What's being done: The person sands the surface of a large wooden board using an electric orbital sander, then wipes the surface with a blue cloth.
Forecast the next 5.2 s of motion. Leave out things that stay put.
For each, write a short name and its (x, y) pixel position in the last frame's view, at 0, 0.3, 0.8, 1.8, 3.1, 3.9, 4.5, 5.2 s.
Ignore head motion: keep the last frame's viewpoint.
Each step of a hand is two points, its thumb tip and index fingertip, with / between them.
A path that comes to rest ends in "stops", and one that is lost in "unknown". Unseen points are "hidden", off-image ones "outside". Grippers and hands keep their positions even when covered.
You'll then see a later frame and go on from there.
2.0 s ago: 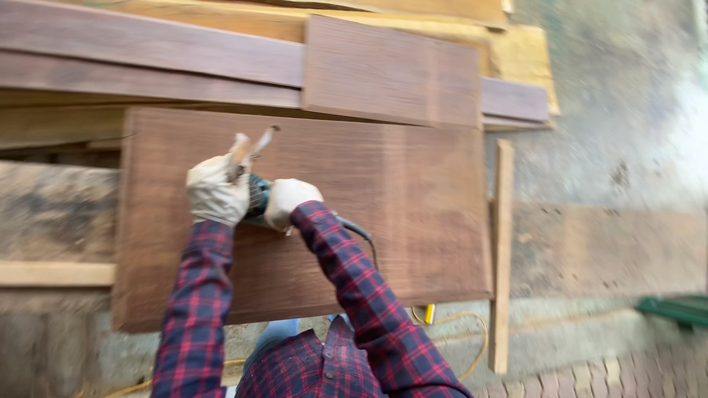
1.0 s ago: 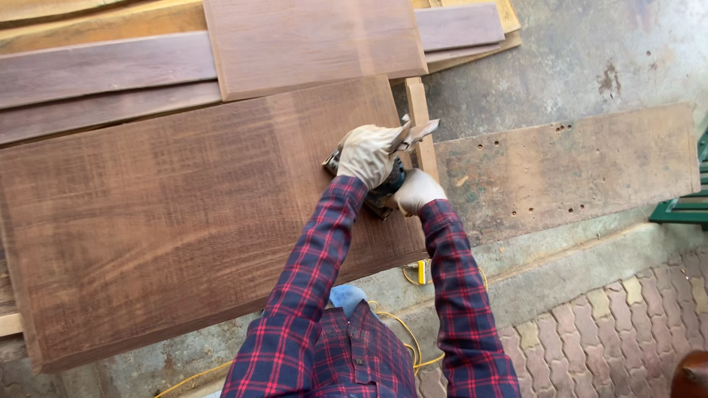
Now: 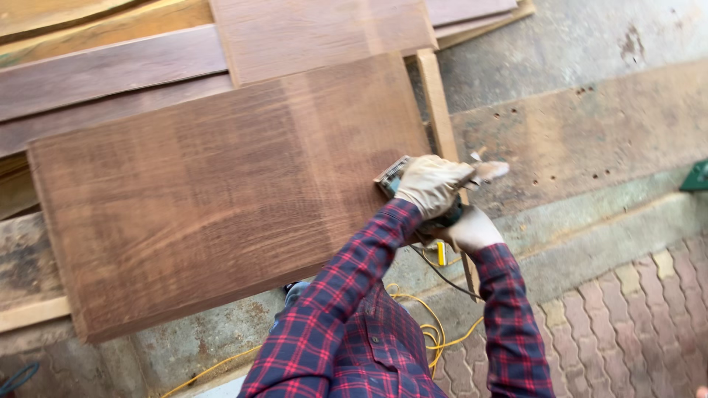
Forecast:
teal electric orbital sander: (426, 202) (401, 195) (280, 194) (399, 178) (250, 219) (113, 269) (267, 231) (222, 224)
worn blue and brown cloth: (485, 171) (454, 158) (278, 141) (440, 127) (243, 164) (61, 217) (268, 190) (188, 176)
left hand: (462, 176)/(466, 176) (431, 164)/(441, 159) (274, 148)/(267, 121) (416, 136)/(433, 120) (242, 183)/(237, 173) (70, 230)/(71, 235) (263, 207)/(261, 206) (184, 193)/(179, 192)
right hand: (428, 233)/(446, 229) (412, 226)/(429, 227) (308, 211)/(310, 200) (402, 205)/(419, 209) (279, 233)/(290, 228) (148, 276)/(157, 267) (317, 241)/(329, 233) (248, 234)/(257, 222)

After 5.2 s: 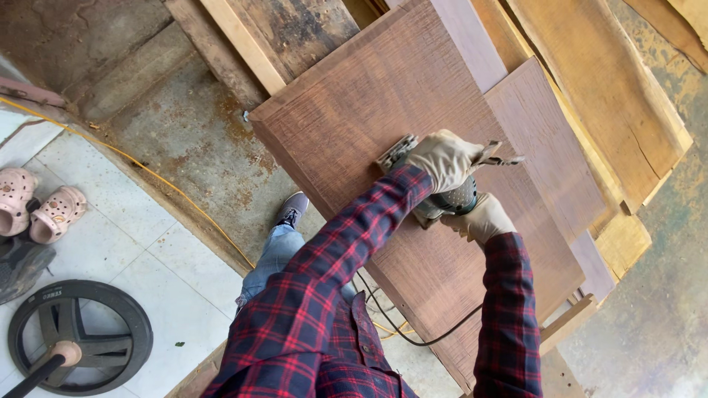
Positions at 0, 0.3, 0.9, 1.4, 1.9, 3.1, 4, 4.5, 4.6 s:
teal electric orbital sander: (445, 192) (426, 228) (445, 245) (455, 304) (426, 241) (393, 240) (454, 308) (369, 197) (350, 173)
worn blue and brown cloth: (494, 157) (471, 199) (497, 218) (519, 307) (471, 208) (436, 205) (517, 307) (402, 158) (381, 129)
left hand: (473, 155)/(468, 148) (458, 198)/(447, 198) (475, 220)/(460, 213) (495, 303)/(494, 296) (456, 215)/(457, 193) (420, 212)/(425, 193) (496, 305)/(490, 298) (391, 164)/(395, 150) (371, 137)/(381, 110)
right hand: (444, 219)/(455, 222) (428, 257)/(436, 255) (447, 275)/(457, 275) (460, 344)/(472, 348) (430, 269)/(443, 270) (397, 269)/(409, 265) (454, 341)/(461, 339) (363, 223)/(381, 225) (345, 201)/(362, 207)

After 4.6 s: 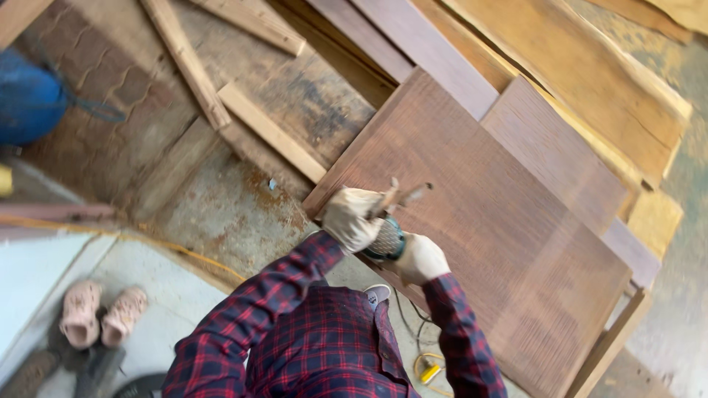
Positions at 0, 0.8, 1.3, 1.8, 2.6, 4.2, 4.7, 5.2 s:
teal electric orbital sander: (378, 238) (409, 139) (439, 133) (407, 200) (441, 219) (507, 280) (536, 286) (545, 268)
worn blue and brown cloth: (398, 198) (434, 96) (475, 93) (439, 161) (284, 202) (559, 261) (597, 317) (610, 293)
left hand: (391, 206)/(395, 183) (430, 100)/(412, 108) (471, 95)/(465, 89) (435, 164)/(423, 166) (273, 205)/(278, 200) (548, 263)/(563, 253) (581, 312)/(595, 308) (595, 285)/(600, 282)
right hand: (379, 261)/(394, 259) (402, 175)/(415, 166) (438, 154)/(448, 160) (401, 229)/(414, 223) (439, 249)/(445, 254) (479, 303)/(481, 292) (528, 322)/(536, 324) (542, 300)/(548, 295)

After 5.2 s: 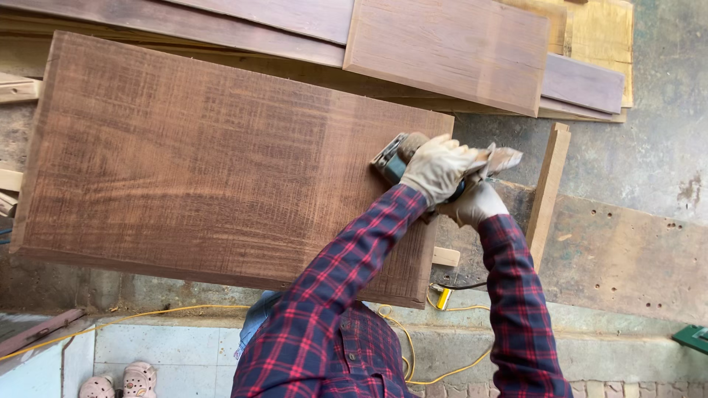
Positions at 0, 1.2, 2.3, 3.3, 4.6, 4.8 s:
teal electric orbital sander: (415, 169) (360, 177) (226, 232) (415, 232) (303, 156) (242, 183)
worn blue and brown cloth: (494, 161) (425, 162) (244, 197) (403, 209) (364, 151) (277, 167)
left hand: (469, 162)/(478, 153) (408, 169)/(403, 157) (233, 215)/(229, 194) (390, 223)/(393, 202) (343, 167)/(348, 149) (264, 182)/(261, 159)
right hand: (435, 206)/(450, 194) (391, 217)/(405, 197) (257, 252)/(267, 242) (416, 259)/(422, 261) (346, 196)/(353, 194) (280, 219)/(285, 212)

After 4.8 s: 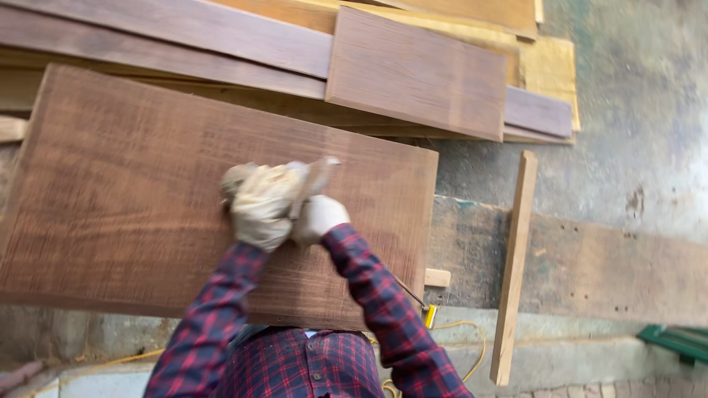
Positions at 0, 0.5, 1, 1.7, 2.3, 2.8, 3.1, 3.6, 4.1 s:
teal electric orbital sander: (271, 199) (318, 213) (417, 236) (469, 226) (469, 219) (477, 200) (484, 197) (477, 179) (477, 158)
large reddish-brown wooden board: (221, 201) (221, 201) (221, 201) (237, 184) (242, 181) (240, 177) (242, 176) (236, 179) (235, 179)
worn blue and brown cloth: (314, 182) (346, 191) (494, 274) (409, 292) (399, 292) stops
left hand: (299, 197)/(301, 175) (338, 197)/(342, 174) (469, 269)/(490, 262) (391, 295)/(397, 279) (385, 293)/(395, 288) (387, 291)/(390, 285) stops
right hand: (303, 234)/(306, 228) (327, 242)/(330, 233) (428, 271)/(433, 265) (463, 250)/(465, 252) (464, 241)/(466, 242) (471, 221)/(475, 222) (483, 219)/(483, 219) (471, 201)/(475, 202) (474, 176)/(478, 178)

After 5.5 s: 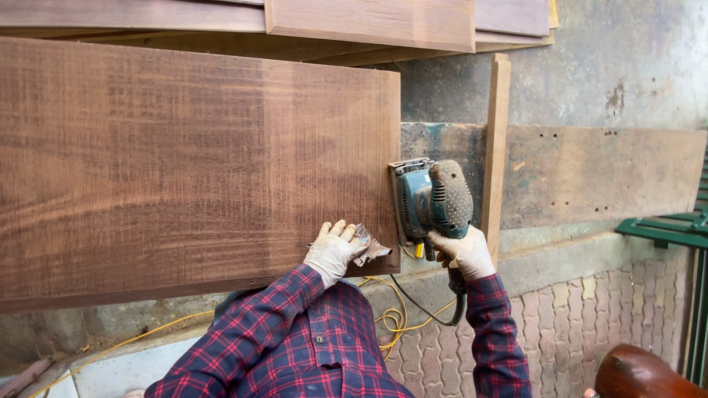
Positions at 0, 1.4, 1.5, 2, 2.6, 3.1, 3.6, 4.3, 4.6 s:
teal electric orbital sander: (434, 203) (255, 223) (258, 219) (354, 163) (224, 160) (231, 152) (344, 80) (274, 63) (364, 75)
worn blue and brown cloth: (368, 247) (253, 183) (255, 177) (414, 145) (224, 109) (230, 99) (398, 29) outside (395, 18)
left hand: (354, 250)/(364, 241) (254, 188)/(253, 156) (252, 181)/(257, 155) (390, 152)/(400, 136) (214, 114)/(211, 85) (218, 100)/(215, 74) (378, 44)/(373, 38) outside (377, 22)/outside
right hand: (432, 235)/(436, 238) (266, 254)/(285, 231) (271, 250)/(289, 229) (371, 194)/(384, 182) (266, 195)/(266, 176) (260, 183)/(261, 166) (373, 114)/(384, 104) (299, 100)/(300, 96) (383, 110)/(383, 104)

